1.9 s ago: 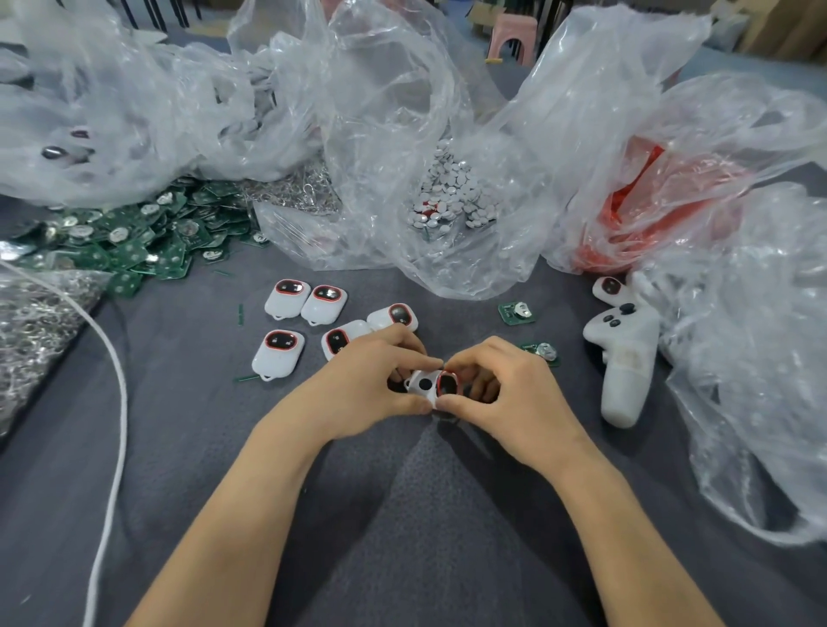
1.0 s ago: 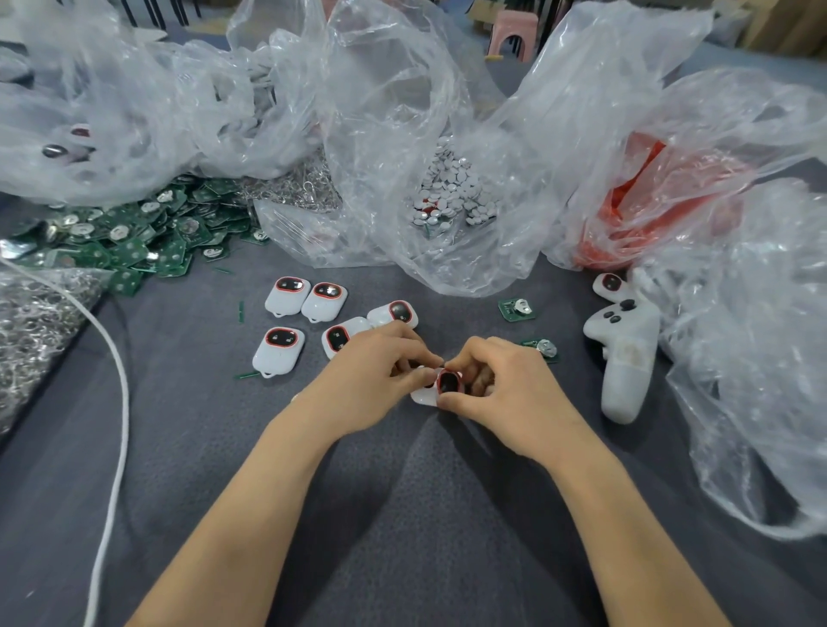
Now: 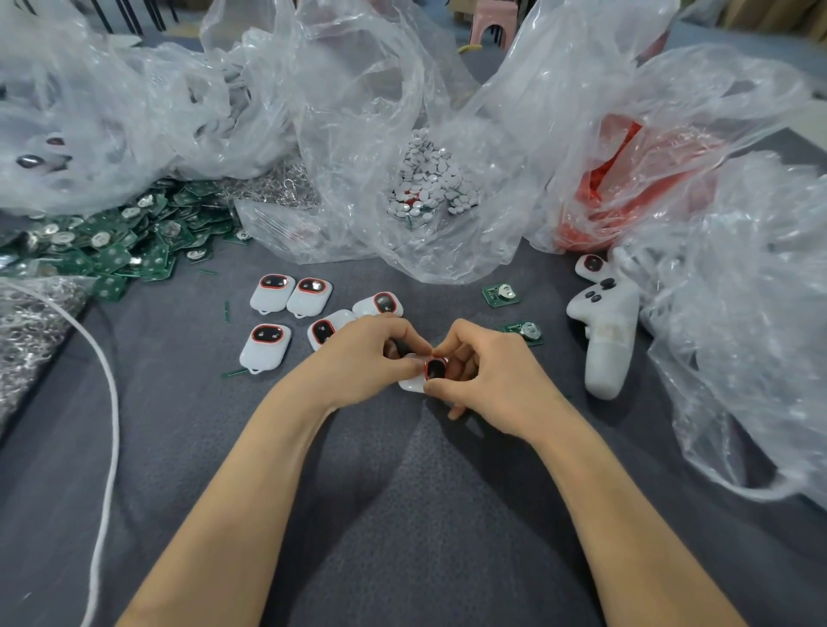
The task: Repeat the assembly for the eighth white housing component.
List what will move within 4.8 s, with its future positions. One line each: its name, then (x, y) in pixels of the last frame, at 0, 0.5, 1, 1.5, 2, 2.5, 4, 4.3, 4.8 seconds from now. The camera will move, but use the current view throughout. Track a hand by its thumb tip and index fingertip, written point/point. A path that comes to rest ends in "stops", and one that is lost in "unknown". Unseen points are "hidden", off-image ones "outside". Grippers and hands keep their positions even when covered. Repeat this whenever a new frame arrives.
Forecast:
white plastic housing shell: (419, 378) (418, 378) (418, 378) (418, 378) (426, 381) (454, 381) stops
red oval trim ring: (435, 370) (436, 371) (438, 369) (439, 366) (441, 366) (453, 363) stops
left hand: (430, 361)/(434, 359) (435, 364)/(430, 359) (425, 368)/(428, 356) (432, 369)/(428, 358) (429, 360)/(428, 355) (454, 371)/(455, 354) (446, 377)/(444, 317) (443, 378)/(442, 338) (440, 376)/(443, 355)
right hand: (424, 384)/(438, 365) (424, 387)/(436, 366) (419, 386)/(437, 370) (424, 384)/(414, 364) (435, 384)/(432, 360) (461, 346)/(450, 335) (446, 373)/(442, 352) stops

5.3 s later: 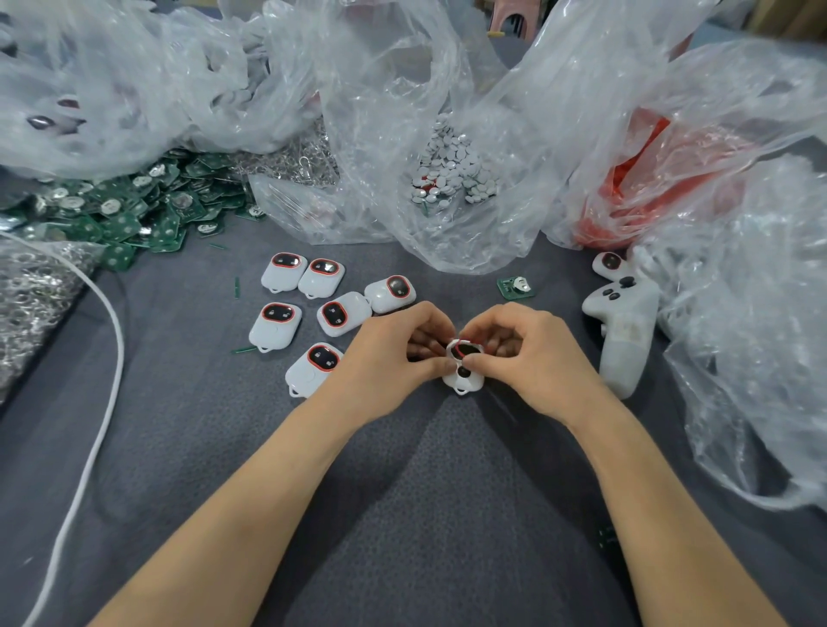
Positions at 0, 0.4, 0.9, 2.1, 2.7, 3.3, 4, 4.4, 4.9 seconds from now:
white plastic housing shell: (464, 370) (464, 371) (463, 372) (463, 371) (465, 373) (465, 371) (466, 372) (470, 361) (460, 351)
left hand: (454, 367)/(452, 341) (454, 365)/(456, 346) (454, 363)/(457, 348) (451, 366)/(451, 349) (448, 363)/(454, 357) (459, 408)/(448, 367) (456, 396)/(458, 366) (475, 386)/(468, 354) (468, 359)/(465, 310)
right hand: (460, 363)/(459, 345) (457, 363)/(454, 341) (454, 364)/(455, 340) (457, 361)/(458, 343) (461, 365)/(461, 346) (458, 363)/(456, 345) (474, 358)/(464, 343) (486, 329)/(478, 327) (469, 331)/(465, 334)

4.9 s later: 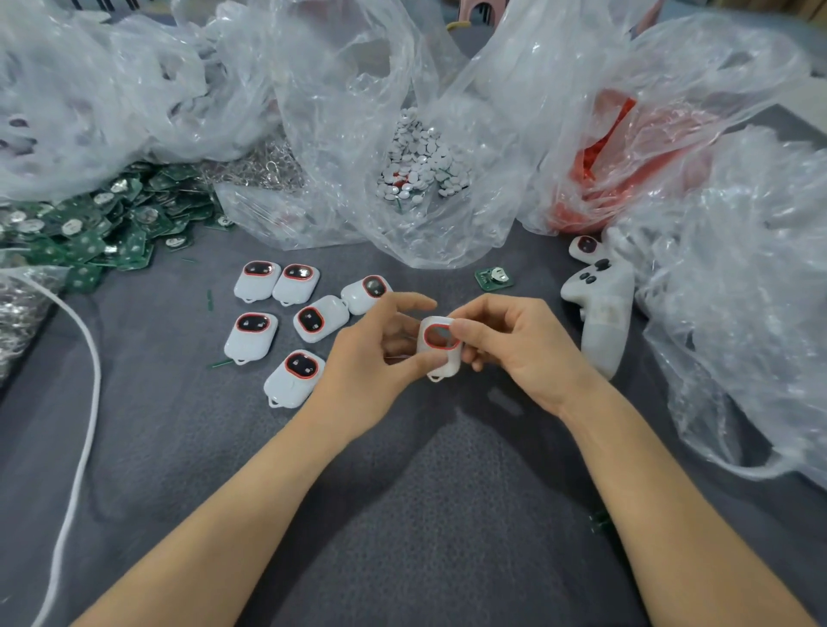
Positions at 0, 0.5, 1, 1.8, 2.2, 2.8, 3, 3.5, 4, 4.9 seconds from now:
white plastic housing shell: (439, 348) (435, 349) (430, 324) (478, 352) (490, 358) (463, 358) (463, 360) (420, 332) (401, 300) (408, 303)
red oval trim ring: (441, 336) (435, 336) (437, 320) (493, 347) (484, 348) (472, 349) (472, 352) (427, 321) hidden hidden
black oval lens insert: hidden hidden hidden hidden hidden hidden hidden (515, 273) (436, 290) (448, 296)
left hand: (447, 355)/(440, 306) (433, 345)/(439, 317) (433, 321)/(436, 314) (484, 346)/(474, 360) (491, 364)/(510, 340) (477, 353)/(492, 315) (478, 360)/(497, 323) (427, 320)/(445, 304) (407, 299)/(404, 274) (409, 304)/(408, 294)
right hand: (447, 327)/(444, 330) (444, 342)/(436, 328) (437, 322)/(438, 311) (479, 352)/(487, 339) outside outside outside (529, 286)/(528, 268) (461, 282)/(451, 279) (446, 304)/(450, 288)

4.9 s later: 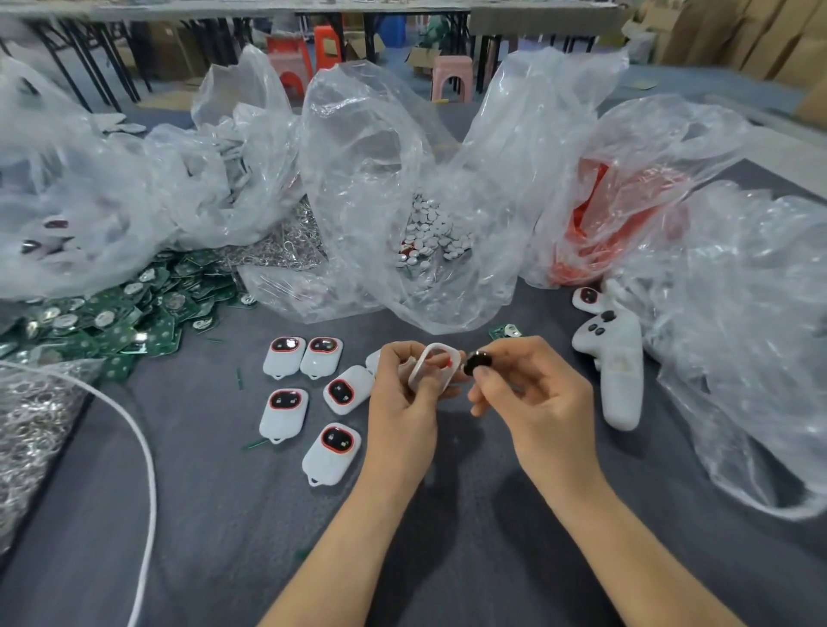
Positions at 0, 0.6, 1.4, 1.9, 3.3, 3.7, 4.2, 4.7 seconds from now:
white plastic housing shell: (434, 368) (449, 368) (467, 382) (465, 387) (475, 366) (459, 366) (441, 369) (453, 376)
black oval lens insert: (477, 363) (465, 370) (463, 369) (461, 373) (479, 355) (464, 375) (428, 369) (439, 371)
left hand: (435, 369)/(433, 360) (451, 366)/(450, 358) (463, 373)/(474, 365) (457, 375)/(467, 372) (465, 383)/(450, 322) (459, 365)/(462, 346) (424, 362)/(426, 344) (441, 365)/(448, 343)
right hand: (475, 370)/(480, 356) (472, 366)/(476, 359) (472, 365)/(483, 343) (471, 370)/(476, 348) (493, 354)/(506, 341) (458, 383)/(457, 349) (455, 239)/(434, 240) (442, 261)/(445, 259)

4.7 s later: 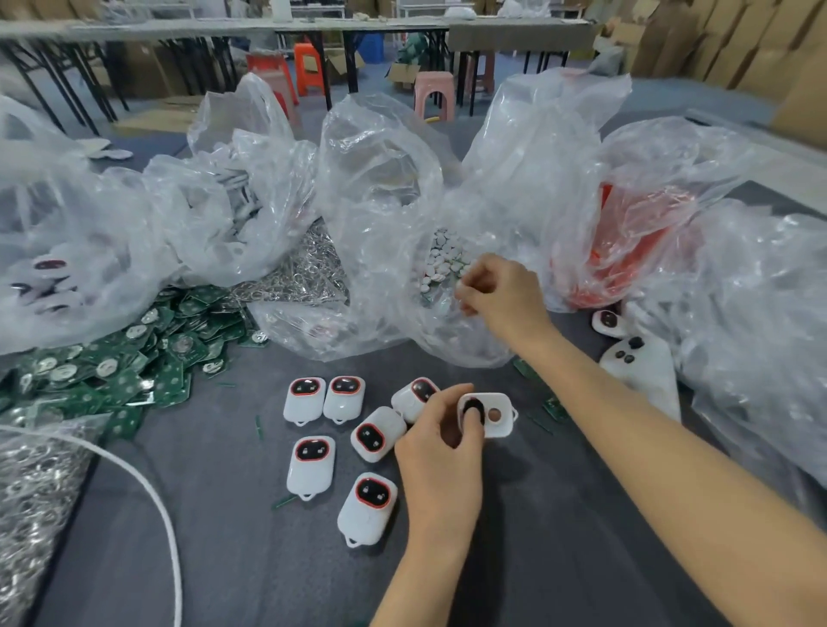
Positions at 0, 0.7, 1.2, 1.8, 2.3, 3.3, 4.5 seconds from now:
white plastic housing shell: (486, 415) (480, 440) (476, 440) (494, 447) (494, 447) (482, 441) hidden
black oval lens insert: (473, 412) (471, 436) (466, 438) hidden hidden (468, 437) hidden
small round white button: (460, 284) (547, 392) (535, 396) (513, 417) hidden hidden hidden
left hand: (474, 404)/(481, 382) (473, 429)/(481, 404) (470, 433)/(477, 409) (497, 415)/(505, 395) (478, 422)/(494, 403) (469, 433)/(486, 404) (493, 425)/(518, 408)
right hand: (461, 291)/(466, 290) (538, 379)/(532, 391) (521, 397)/(521, 393) (507, 416)/(499, 409) (507, 423)/(506, 421) (491, 428)/(481, 425) (470, 435)/(456, 442)

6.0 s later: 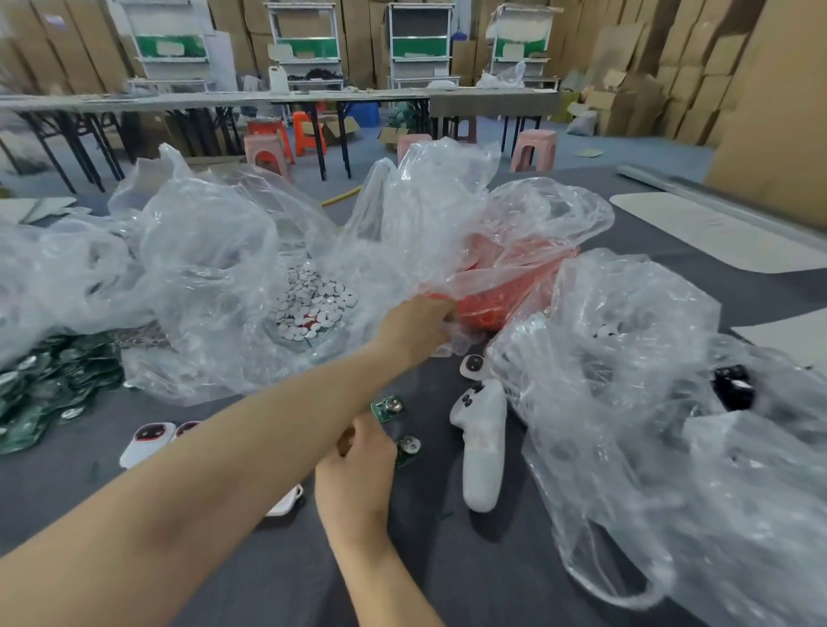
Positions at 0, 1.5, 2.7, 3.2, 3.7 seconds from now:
translucent plastic cover: hidden (268, 453) (274, 489) stops
left hand: (445, 328)/(449, 320) (239, 445)/(247, 440) (264, 519)/(258, 476) stops
right hand: (340, 435)/(332, 428) (283, 449)/(284, 433) (293, 468)/(280, 465) (285, 472)/(277, 471) (285, 478)/(280, 470)

